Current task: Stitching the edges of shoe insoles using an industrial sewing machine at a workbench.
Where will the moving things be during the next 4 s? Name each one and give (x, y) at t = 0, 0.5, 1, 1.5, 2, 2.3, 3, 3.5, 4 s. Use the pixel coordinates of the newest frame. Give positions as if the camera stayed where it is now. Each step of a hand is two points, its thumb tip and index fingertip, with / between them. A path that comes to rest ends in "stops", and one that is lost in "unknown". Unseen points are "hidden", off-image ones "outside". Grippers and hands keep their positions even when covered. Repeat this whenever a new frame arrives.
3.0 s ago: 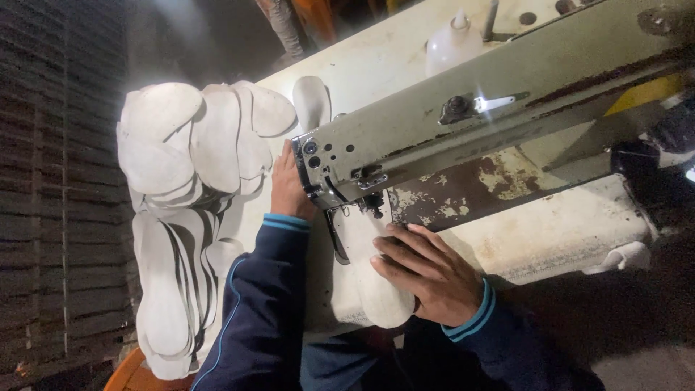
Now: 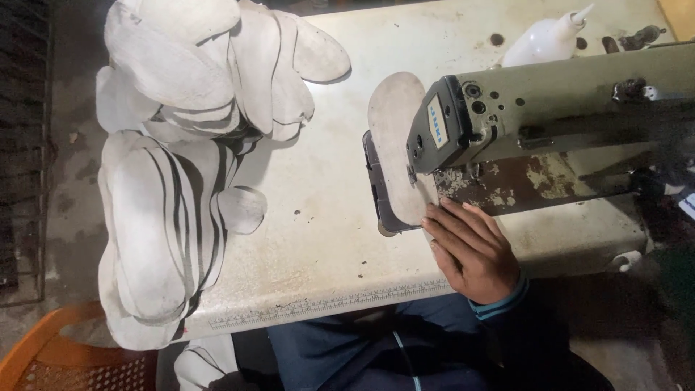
large beige insole: (400, 150) (434, 117) (434, 117) (434, 117) (434, 117) (434, 117) (434, 117) (434, 117) (404, 82)
small white insole: hidden hidden hidden (407, 282) (418, 263) (417, 258) (413, 239) (406, 225) (408, 218)
right hand: (431, 244)/(421, 222) (432, 246)/(422, 225) (433, 254)/(428, 225) (437, 252)/(434, 224) (442, 249)/(434, 225) (439, 252)/(433, 227) (441, 262)/(415, 242) (440, 263)/(410, 240) (431, 267)/(411, 238)

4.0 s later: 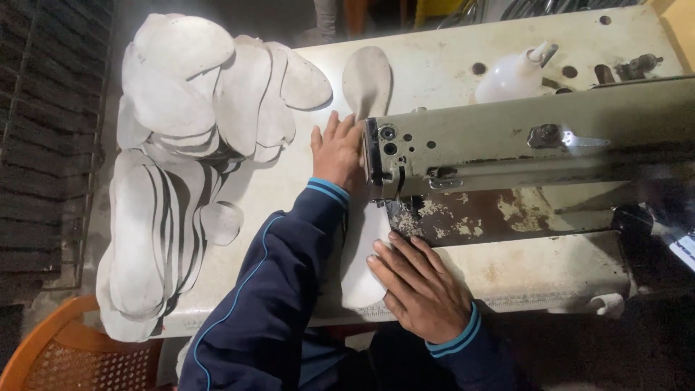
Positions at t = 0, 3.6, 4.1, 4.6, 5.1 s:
large beige insole: (366, 111) (293, 92) stops
small white insole: (366, 239) (356, 145) stops
long white insole: hidden hidden hidden (92, 337) (375, 300)
right hand: (384, 289)/(368, 259) (368, 293)/(369, 252) (371, 296)/(373, 255) (372, 299)/(377, 254) (398, 277)/(380, 254)

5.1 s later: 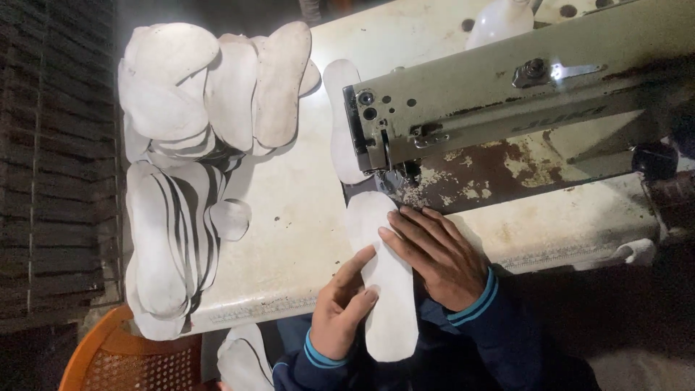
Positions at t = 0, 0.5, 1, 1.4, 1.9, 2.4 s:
small white insole: (344, 123) (344, 123) (344, 123) (341, 103) (322, 97) (248, 58)
long white insole: (383, 276) (385, 258) (378, 236) (379, 235) (373, 225) (369, 209)
left hand: (374, 291)/(372, 251) (377, 272)/(376, 235) (322, 226)/(328, 205) (340, 162)/(341, 133) (315, 132)/(310, 102) (243, 109)/(244, 83)
right hand: (403, 250)/(383, 231) (409, 246)/(386, 226) (407, 251)/(379, 238) (408, 249)/(380, 236) (423, 259)/(381, 235) (407, 251)/(380, 232)

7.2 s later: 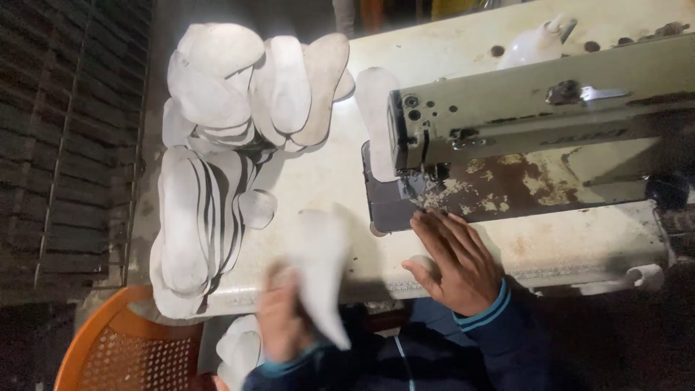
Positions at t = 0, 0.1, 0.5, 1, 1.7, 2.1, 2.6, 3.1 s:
long white insole: (379, 124) (379, 124) (379, 124) (379, 124) (374, 113) (372, 108) (314, 75) (329, 99)
curved white insole: (321, 277) (368, 268) (402, 256) (406, 246) (401, 237) (401, 229) (398, 214) (392, 203)
left hand: (273, 287)/(267, 277) (341, 264)/(334, 238) (380, 259)/(375, 230) (390, 269)/(392, 248) (370, 137)/(354, 143) (365, 119)/(363, 127) (286, 84)/(295, 75) (261, 142)/(258, 130)
right hand: (404, 266)/(415, 222) (404, 263)/(415, 223) (435, 247)/(412, 228) (424, 247)/(409, 229) (442, 260)/(399, 241) (445, 260)/(401, 240) (430, 258)/(403, 241) (419, 257)/(403, 236)

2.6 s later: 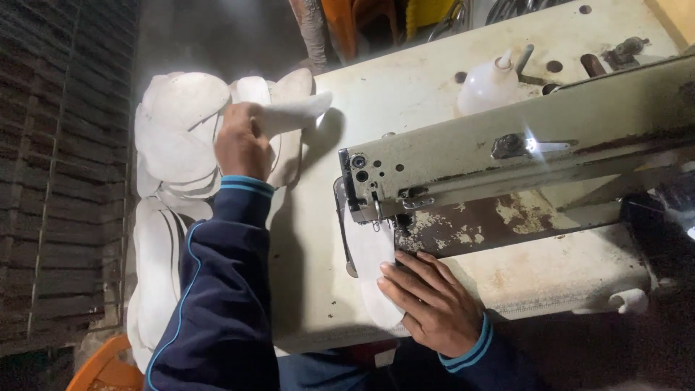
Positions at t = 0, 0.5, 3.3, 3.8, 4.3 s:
long white insole: (280, 116) (305, 132) stops
curved white insole: (372, 255) (366, 244) (347, 166) stops
left hand: (254, 126)/(262, 118) (227, 195)/(222, 184) unknown
right hand: (410, 297)/(381, 282) (400, 295)/(380, 278) (380, 302)/(379, 262) (377, 307)/(376, 265) (385, 304)/(381, 274)

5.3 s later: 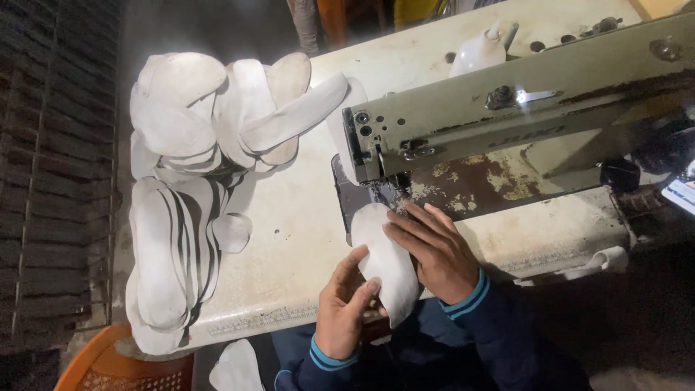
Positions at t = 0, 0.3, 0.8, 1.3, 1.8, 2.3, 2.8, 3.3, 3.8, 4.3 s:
long white insole: (295, 115) (295, 115) (295, 115) (295, 115) (295, 115) (295, 115) (295, 115) (313, 100) (212, 109) (209, 126)
curved white insole: (344, 130) (344, 130) (344, 130) (340, 118) (300, 71) (126, 111) (270, 85) (298, 107) (182, 71) (183, 112)
white insole: (386, 261) (380, 253) (376, 242) (378, 241) (375, 236) (367, 224) (362, 211) (365, 206) (361, 196) (353, 181)
left hand: (375, 282)/(365, 250) (368, 265)/(360, 236) (328, 210)/(325, 200) (319, 134)/(315, 130) (287, 97)/(290, 94) (132, 117)/(99, 109) (265, 101)/(239, 57) (289, 110)/(286, 110) (157, 92)/(135, 55) (47, 297)/(36, 284)
right hand: (404, 245)/(386, 226) (403, 247)/(384, 229) (398, 254)/(381, 238) (396, 255)/(381, 235) (404, 252)/(382, 235) (397, 258)/(380, 239) (392, 259)/(381, 239) (393, 256)/(383, 234) (392, 255)/(383, 233) (389, 264)/(381, 234)

